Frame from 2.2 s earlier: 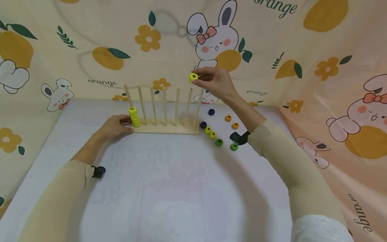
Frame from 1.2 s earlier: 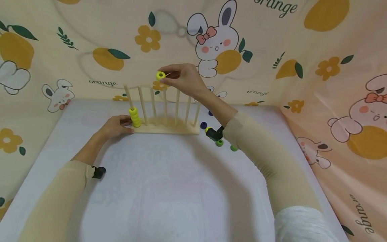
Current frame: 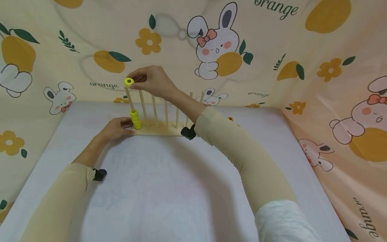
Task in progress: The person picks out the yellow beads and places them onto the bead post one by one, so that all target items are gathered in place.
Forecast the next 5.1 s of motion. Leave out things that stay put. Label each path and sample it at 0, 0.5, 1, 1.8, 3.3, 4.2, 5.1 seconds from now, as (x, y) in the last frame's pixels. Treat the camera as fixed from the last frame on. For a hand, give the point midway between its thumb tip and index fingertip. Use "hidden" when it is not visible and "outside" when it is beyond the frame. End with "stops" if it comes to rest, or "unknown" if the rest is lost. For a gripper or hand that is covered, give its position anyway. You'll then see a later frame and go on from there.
yellow bead: (129, 82) (124, 84) (126, 88) (133, 108) stops
right hand: (133, 84) (129, 85) (129, 89) (134, 81) (199, 82) (221, 101) (224, 124)

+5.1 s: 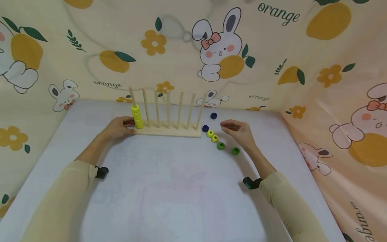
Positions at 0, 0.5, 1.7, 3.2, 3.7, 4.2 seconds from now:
yellow bead: (215, 138) (215, 138) (213, 139) (218, 109) (217, 97) (210, 86)
right hand: (225, 126) (221, 134) (216, 138) (222, 109) (221, 97) (213, 85)

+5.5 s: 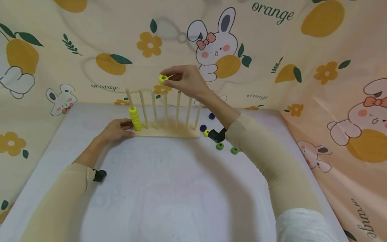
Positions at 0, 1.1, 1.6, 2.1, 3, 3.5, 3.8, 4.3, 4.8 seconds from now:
yellow bead: (163, 79) (129, 83) (126, 89) (127, 94) (132, 106) stops
right hand: (166, 80) (133, 84) (129, 89) (131, 90) (155, 82) (180, 81) (190, 84) (204, 90) (213, 105)

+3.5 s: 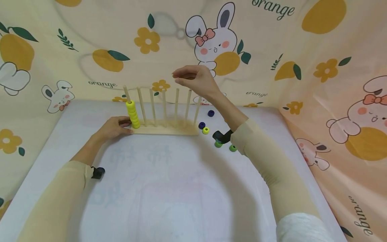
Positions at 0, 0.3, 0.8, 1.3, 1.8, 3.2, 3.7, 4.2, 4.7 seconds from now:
yellow bead: (206, 130) (206, 130) (206, 130) (206, 130) (206, 130) (205, 132) (208, 126) (212, 118) (213, 109)
right hand: (178, 78) (189, 81) (202, 88) (212, 102) (214, 118) (209, 131) (213, 127) (215, 118) (216, 108)

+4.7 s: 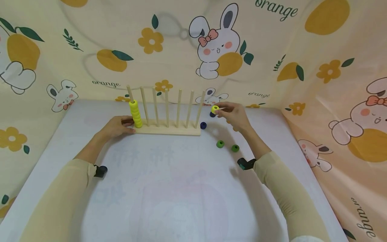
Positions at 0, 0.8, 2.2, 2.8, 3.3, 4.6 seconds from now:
yellow bead: (215, 109) (213, 89) (168, 77) (148, 77) (136, 79) (127, 88)
right hand: (218, 108) (216, 90) (171, 77) (152, 77) (141, 79) (133, 87)

